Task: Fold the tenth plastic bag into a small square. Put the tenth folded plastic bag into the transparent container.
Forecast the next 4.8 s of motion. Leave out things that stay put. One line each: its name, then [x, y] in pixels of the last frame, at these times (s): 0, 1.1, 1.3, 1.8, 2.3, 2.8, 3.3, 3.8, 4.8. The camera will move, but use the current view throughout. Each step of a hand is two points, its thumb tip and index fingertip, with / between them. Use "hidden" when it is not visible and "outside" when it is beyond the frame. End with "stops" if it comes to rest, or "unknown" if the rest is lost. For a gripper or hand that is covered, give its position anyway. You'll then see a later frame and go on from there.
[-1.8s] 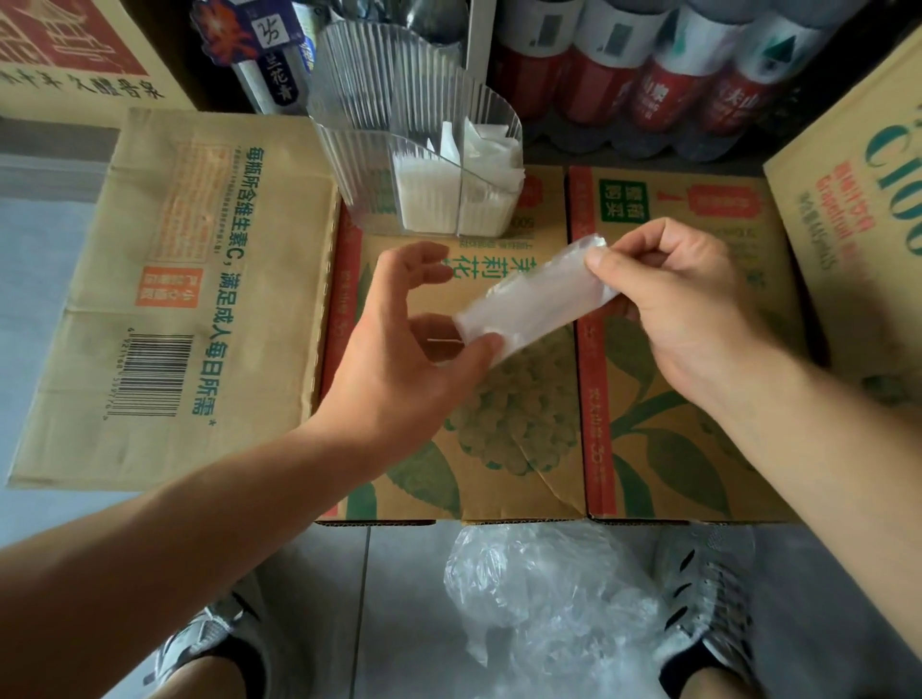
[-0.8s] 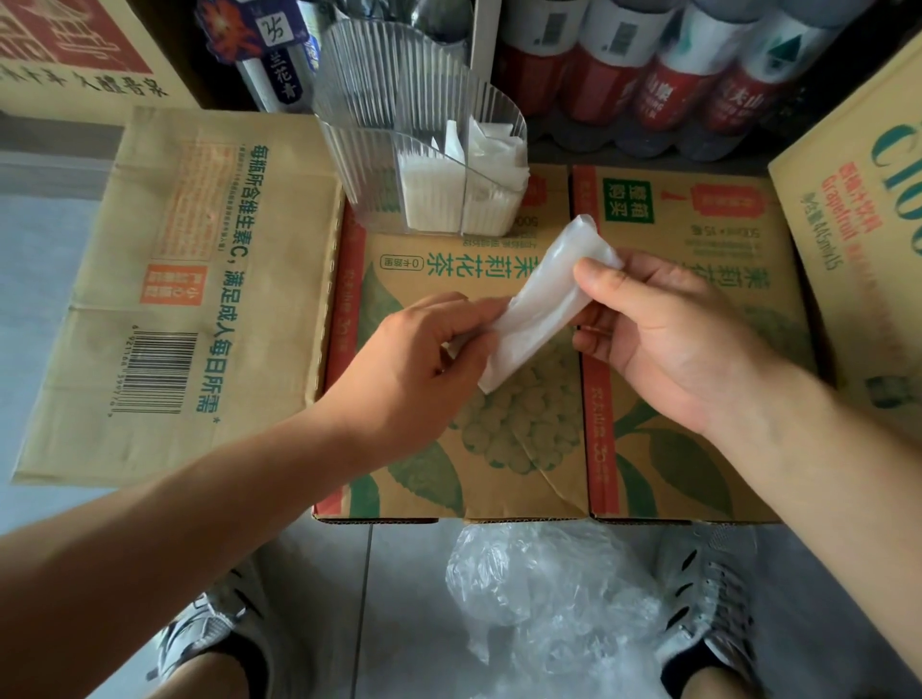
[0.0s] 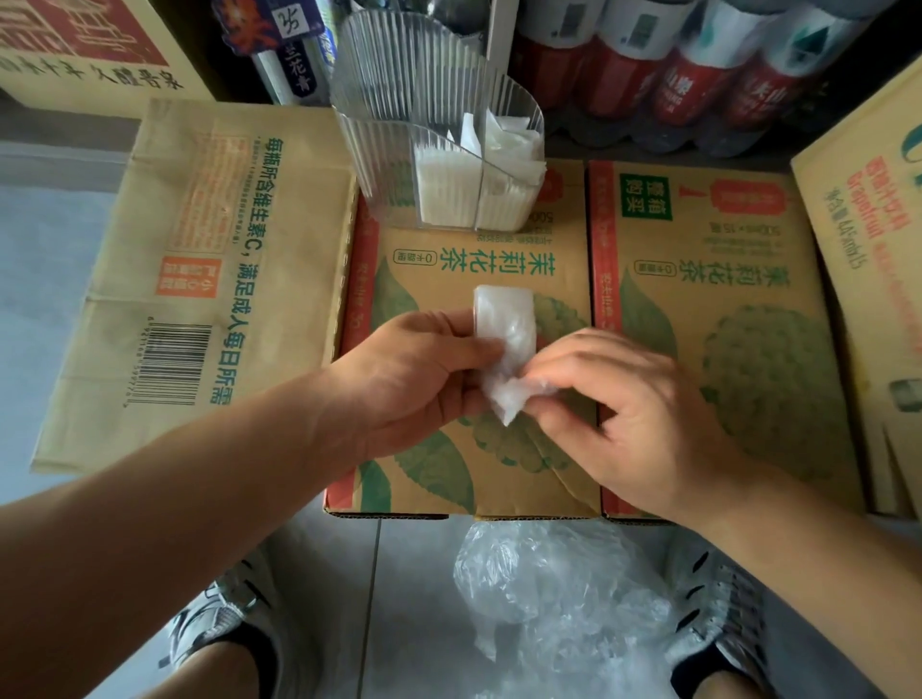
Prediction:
folded translucent white plastic bag: [506, 350] [531, 348] [533, 343] [536, 337] [533, 366] [498, 289] [528, 106] [511, 102] [507, 124]
left hand: [507, 353]/[536, 345] [516, 344]/[548, 323] [510, 346]/[516, 343] [508, 336]/[520, 327] [531, 365]/[514, 350] [499, 294]/[488, 294] [432, 226]/[358, 193] [435, 210]/[365, 77] [428, 206]/[366, 84]
right hand: [522, 385]/[521, 386] [531, 347]/[536, 343] [539, 339]/[543, 344] [561, 345]/[554, 325] [555, 348]/[540, 370] [519, 297]/[534, 274] [598, 127]/[541, 112] [535, 180]/[533, 120] [462, 208]/[505, 123]

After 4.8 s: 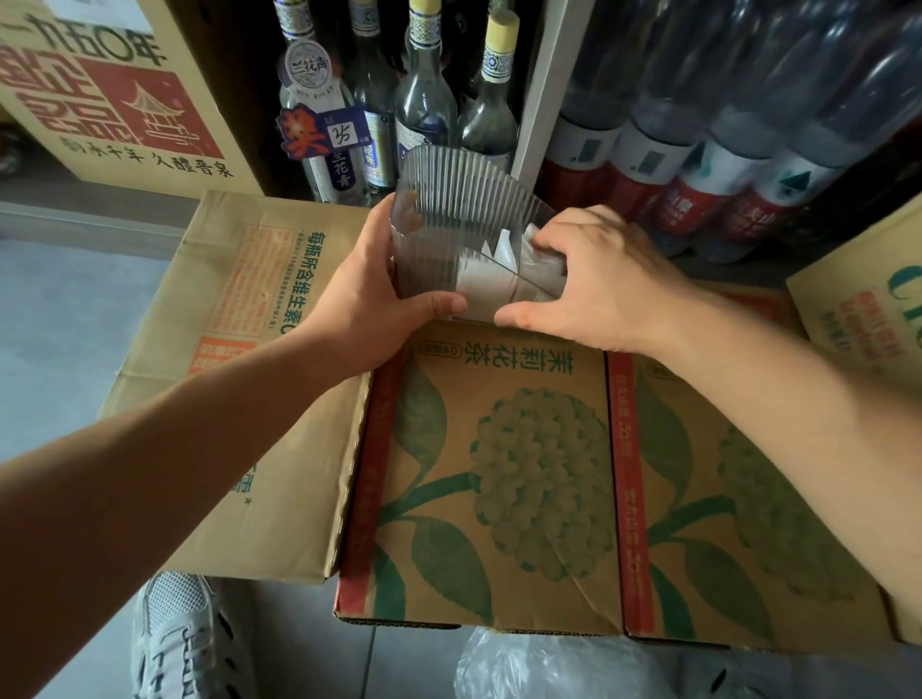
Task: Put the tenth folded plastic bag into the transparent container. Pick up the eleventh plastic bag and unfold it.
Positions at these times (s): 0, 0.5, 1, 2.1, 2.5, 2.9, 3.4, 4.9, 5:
clear plastic bag with handles: [536, 666] [536, 666] [536, 666] [536, 666] [536, 666] [536, 666] [536, 666] [541, 464] [541, 442]
left hand: [457, 305]/[409, 196] [456, 306]/[410, 197] [452, 308]/[412, 201] [450, 307]/[409, 205] [451, 306]/[410, 206] [426, 347]/[400, 315] outside [474, 435]/[449, 432] [470, 414]/[446, 421]
right hand: [492, 313]/[531, 236] [500, 327]/[528, 244] [503, 327]/[526, 244] [519, 331]/[546, 238] [513, 323]/[539, 237] [599, 514]/[593, 505] outside [652, 427]/[665, 430] [653, 394]/[628, 442]

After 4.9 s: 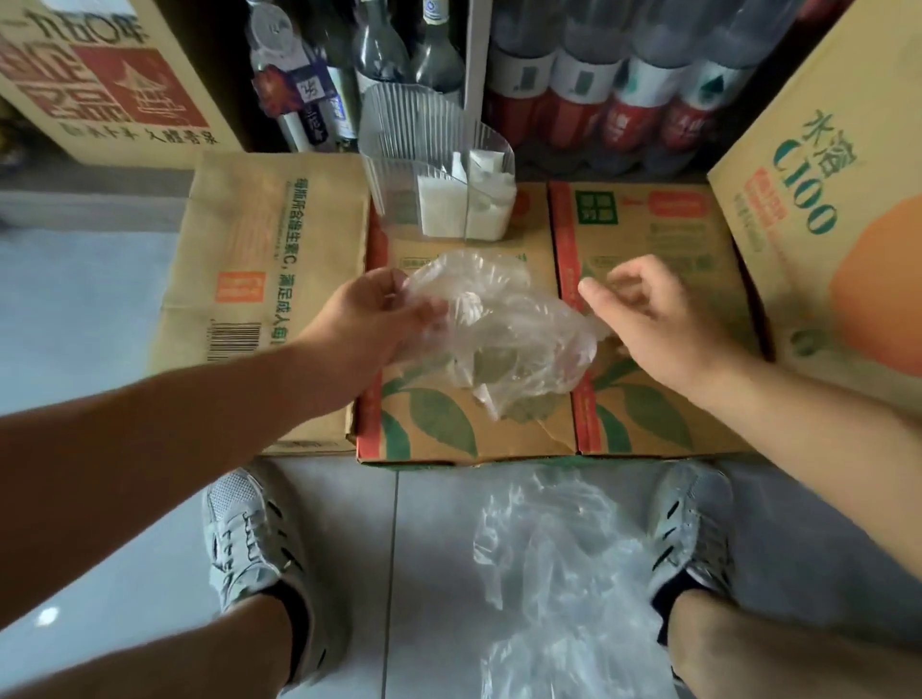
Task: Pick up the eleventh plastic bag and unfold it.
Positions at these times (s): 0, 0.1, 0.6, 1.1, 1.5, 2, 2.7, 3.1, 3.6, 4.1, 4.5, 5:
clear plastic bag with handles: [500, 329] [499, 313] [505, 278] [501, 304] [491, 338] [484, 310] [484, 328] [509, 333] [491, 305] [508, 308] [499, 292] [500, 296]
left hand: [444, 309]/[425, 309] [439, 294]/[422, 301] [480, 240]/[477, 247] [449, 231]/[472, 272] [499, 252]/[510, 283] [431, 260]/[417, 259] [429, 220]/[462, 262] [445, 260]/[462, 277] [389, 222]/[388, 246] [405, 233]/[398, 247] [435, 243]/[441, 265] [451, 276]/[447, 281]
right hand: [580, 287]/[599, 297] [581, 264]/[574, 315] [546, 277]/[540, 276] [564, 295]/[551, 290] [527, 303]/[510, 289] [594, 256]/[591, 237] [585, 260]/[569, 261] [587, 254]/[583, 253] [592, 259]/[597, 261] [612, 257]/[625, 249] [570, 289]/[572, 311] [541, 319]/[531, 309]

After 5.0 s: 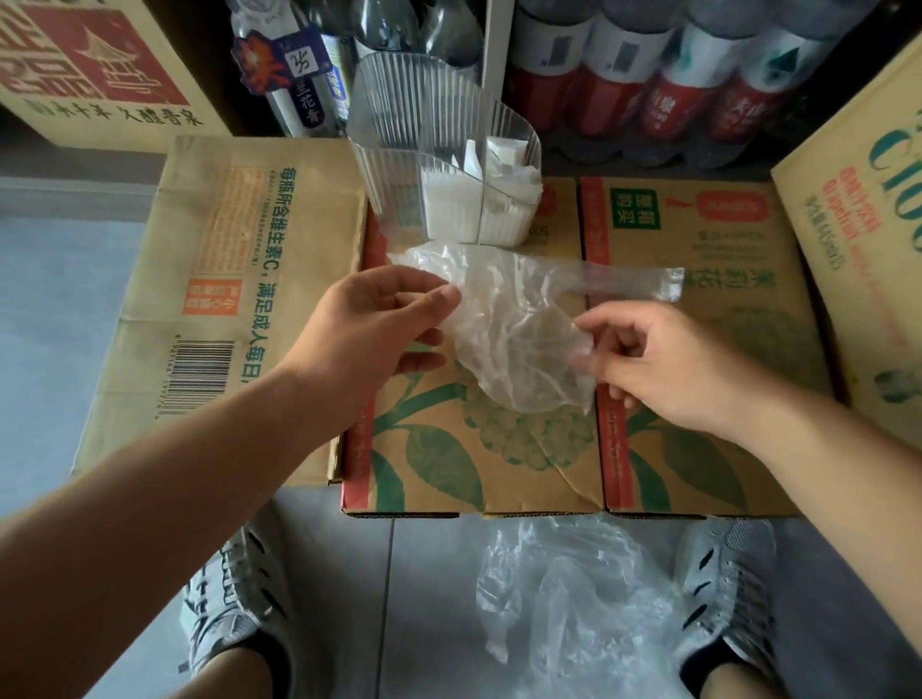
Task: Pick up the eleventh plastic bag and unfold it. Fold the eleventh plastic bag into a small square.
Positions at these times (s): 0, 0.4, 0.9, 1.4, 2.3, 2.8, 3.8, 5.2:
clear plastic bag with handles: [519, 320] [497, 310] [498, 320] [518, 373] [574, 406] [516, 422] [493, 377] [505, 360]
left hand: [459, 296]/[454, 300] [410, 308]/[405, 310] [398, 371]/[406, 346] [416, 415]/[439, 390] [454, 429]/[445, 401] [428, 337]/[430, 353] [414, 475]/[417, 460] [410, 467]/[412, 442]
right hand: [568, 351]/[556, 338] [641, 322]/[646, 333] [653, 375]/[643, 376] [674, 353]/[661, 346] [522, 261]/[530, 268] [531, 346]/[532, 322] [507, 495]/[532, 463] [695, 420]/[706, 419]

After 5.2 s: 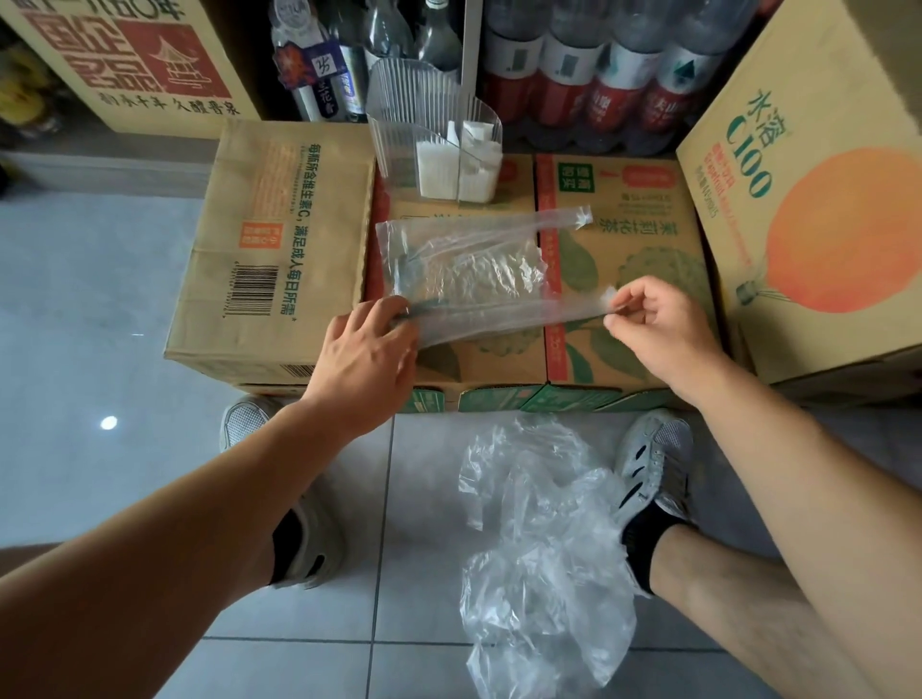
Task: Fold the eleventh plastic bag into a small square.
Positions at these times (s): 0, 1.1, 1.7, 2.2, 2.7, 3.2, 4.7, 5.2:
clear plastic bag with handles: [475, 274] [482, 272] [477, 279] [465, 268] [458, 253] [458, 247] [492, 249] [484, 261]
left hand: [408, 350]/[410, 337] [418, 343]/[433, 324] [421, 311]/[421, 318] [424, 274]/[404, 264] [414, 234]/[378, 230] [407, 236]/[383, 216] [451, 282]/[431, 222] [446, 268]/[438, 221]
right hand: [610, 319]/[614, 312] [632, 308]/[630, 301] [519, 333]/[518, 329] [503, 259]/[505, 264] [497, 237]/[508, 241] [495, 248]/[509, 244] [544, 276]/[546, 287] [516, 250]/[523, 243]

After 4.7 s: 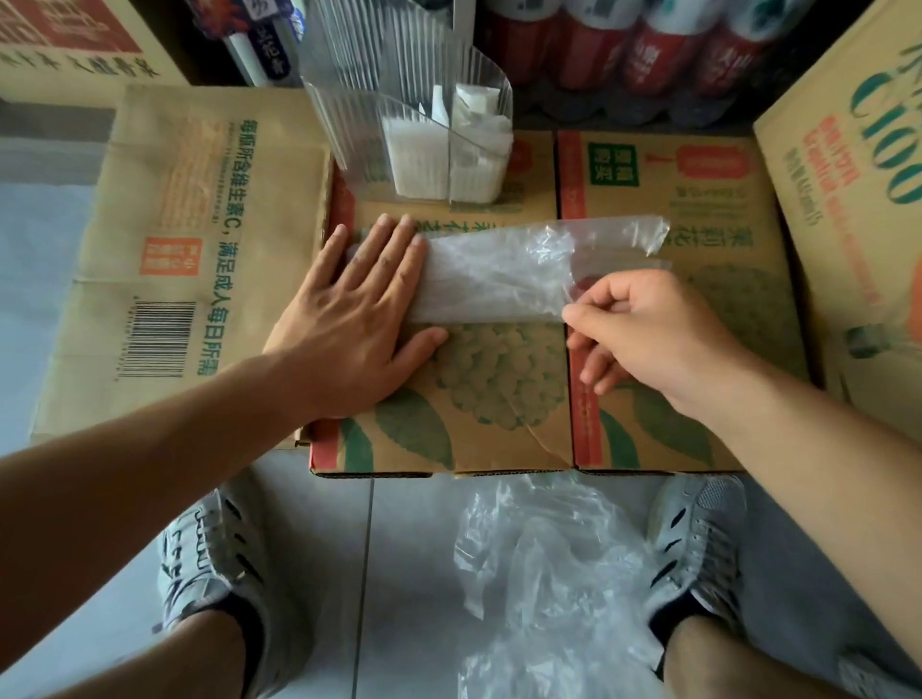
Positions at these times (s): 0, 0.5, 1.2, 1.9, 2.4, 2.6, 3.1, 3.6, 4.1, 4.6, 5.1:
clear plastic bag with handles: [497, 274] [486, 291] [483, 297] [491, 300] [489, 297] [499, 298] [485, 299] [486, 300] [478, 287] [482, 274] [481, 272]
left hand: [439, 323]/[411, 233] [431, 307]/[421, 232] [417, 262]/[415, 243] [454, 332]/[447, 256] [457, 339]/[446, 255] [457, 340]/[450, 255] [461, 346]/[462, 264] [459, 353]/[446, 291] [450, 342]/[442, 309] [428, 267]/[418, 267] [429, 258]/[416, 225]
right hand: [570, 312]/[572, 329] [531, 277]/[540, 262] [550, 264]/[566, 272] [528, 263]/[544, 225] [513, 342]/[529, 265] [547, 335]/[573, 261] [502, 356]/[508, 274] [509, 362]/[524, 319] [522, 319]/[527, 316] [532, 256]/[538, 270] [524, 242]/[541, 254]

